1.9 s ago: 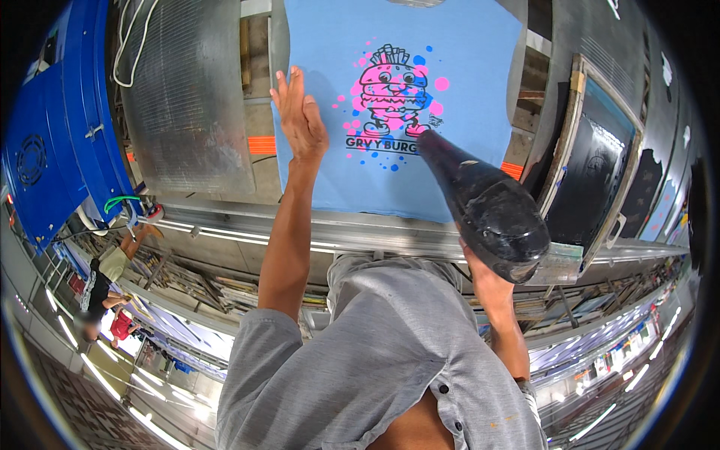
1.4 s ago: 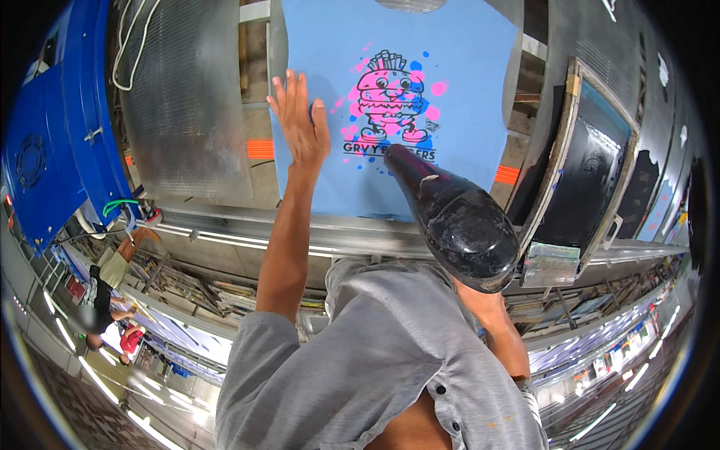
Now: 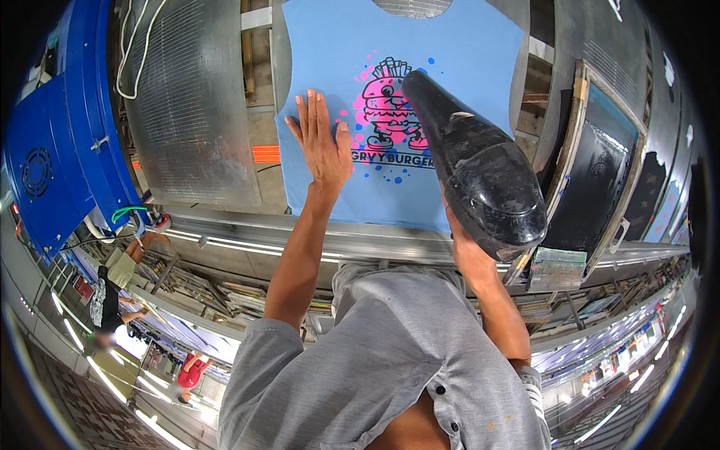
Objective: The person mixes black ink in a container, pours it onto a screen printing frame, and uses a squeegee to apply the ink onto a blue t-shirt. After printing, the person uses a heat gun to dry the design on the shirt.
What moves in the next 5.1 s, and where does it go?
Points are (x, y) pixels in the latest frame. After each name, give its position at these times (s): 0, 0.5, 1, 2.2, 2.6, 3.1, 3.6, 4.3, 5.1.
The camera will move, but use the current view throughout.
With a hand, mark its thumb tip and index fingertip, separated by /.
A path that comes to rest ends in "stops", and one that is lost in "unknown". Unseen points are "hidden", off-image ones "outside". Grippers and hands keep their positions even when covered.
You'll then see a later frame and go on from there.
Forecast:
black heat gun: (481, 169) (491, 167) (465, 204) (481, 245) (482, 246) (440, 250) (472, 249) (476, 227) (519, 200)
right hand: (450, 212)/(446, 192) (451, 204)/(455, 190) (438, 246)/(442, 222) (459, 276)/(470, 254) (461, 274)/(474, 253) (425, 286)/(434, 260) (448, 281)/(459, 257) (453, 262)/(458, 242) (483, 231)/(487, 212)

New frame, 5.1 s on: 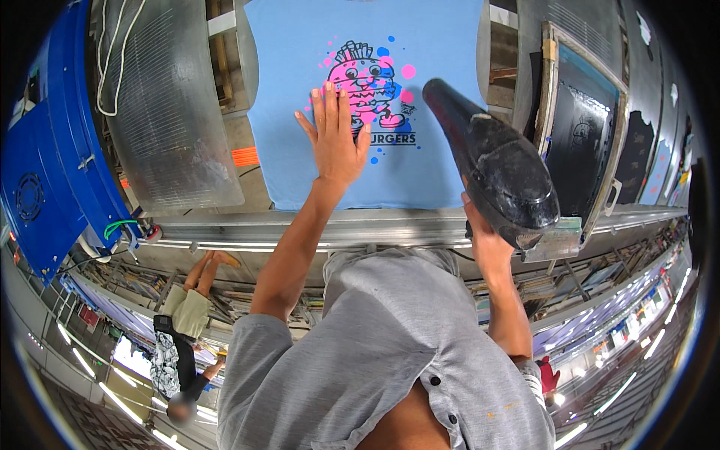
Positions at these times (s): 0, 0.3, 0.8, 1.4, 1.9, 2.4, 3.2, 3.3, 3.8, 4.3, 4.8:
black heat gun: (498, 165) (489, 151) (484, 200) (496, 174) (455, 179) (458, 134) (384, 204) (382, 214) (440, 213) (467, 216) (508, 172)
left hand: (367, 125)/(342, 91) (383, 141)/(363, 103) (317, 132)/(281, 113) (350, 133)/(316, 105) (336, 128)/(300, 103) (400, 135)/(373, 96) (328, 174)/(290, 155) (316, 167)/(281, 148) (323, 156)/(293, 133) (368, 152)/(337, 121) (393, 106)/(364, 67)
right hand: (465, 201)/(467, 181) (452, 191)/(453, 174) (458, 229)/(464, 208) (462, 212)/(463, 194) (433, 216)/(442, 185) (434, 181)/(431, 162) (395, 232)/(396, 199) (393, 240)/(395, 208) (426, 238)/(433, 216) (447, 235)/(453, 214) (459, 188)/(464, 169)

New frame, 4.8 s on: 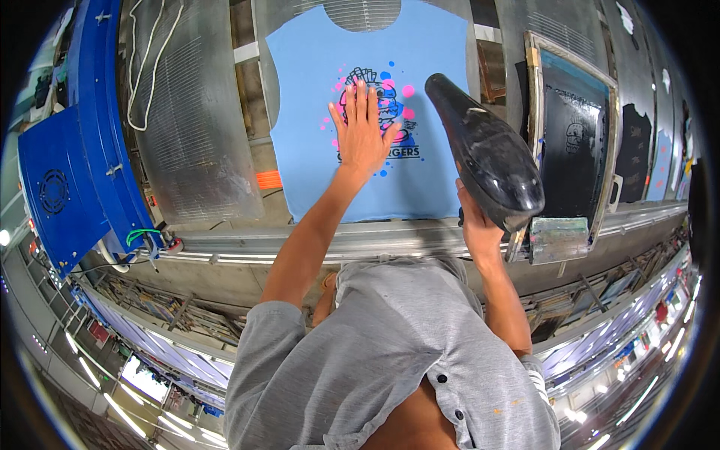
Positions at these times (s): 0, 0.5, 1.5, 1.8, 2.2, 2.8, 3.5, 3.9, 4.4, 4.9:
black heat gun: (491, 154) (452, 129) (419, 284) (398, 329) (219, 235) (226, 272) hidden hidden hidden hidden
screen printing frame: (569, 148) (569, 148) (569, 148) (569, 148) (569, 148) (569, 148) (587, 144) (669, 192) (671, 245) (669, 274)
metal-handled squeegee: (559, 240) (559, 240) (559, 240) (559, 240) (559, 240) (559, 240) (659, 232) (688, 228) (685, 247) hidden
left hand: (398, 125)/(371, 91) (373, 157)/(342, 127) (326, 197)/(308, 167) (311, 247)/(313, 220) (248, 224)/(241, 223) (408, 216)/(397, 201) (554, 223)/(552, 207) (666, 229)/(670, 226) (673, 252)/(675, 245) (672, 273)/(673, 269)
right hand: (460, 189)/(462, 171) (426, 145)/(427, 130) (411, 245)/(412, 247) (397, 237)/(390, 241) (260, 240)/(268, 216) (541, 270)/(536, 267) (600, 192)/(583, 188) (659, 236)/(651, 224) (656, 272)/(651, 265) (659, 284)/(655, 280)

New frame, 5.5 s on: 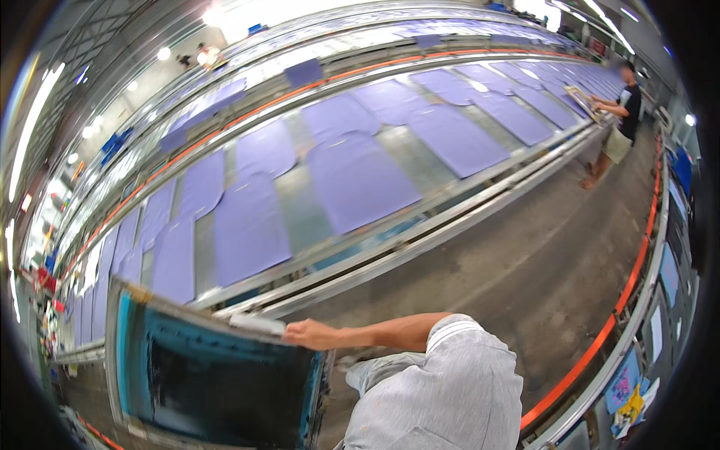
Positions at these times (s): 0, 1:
screen printing frame: (219, 377) (114, 390)
left hand: (238, 430)/(231, 423) (132, 434)/(138, 428)
right hand: (282, 337)/(285, 339) (125, 351)/(130, 356)

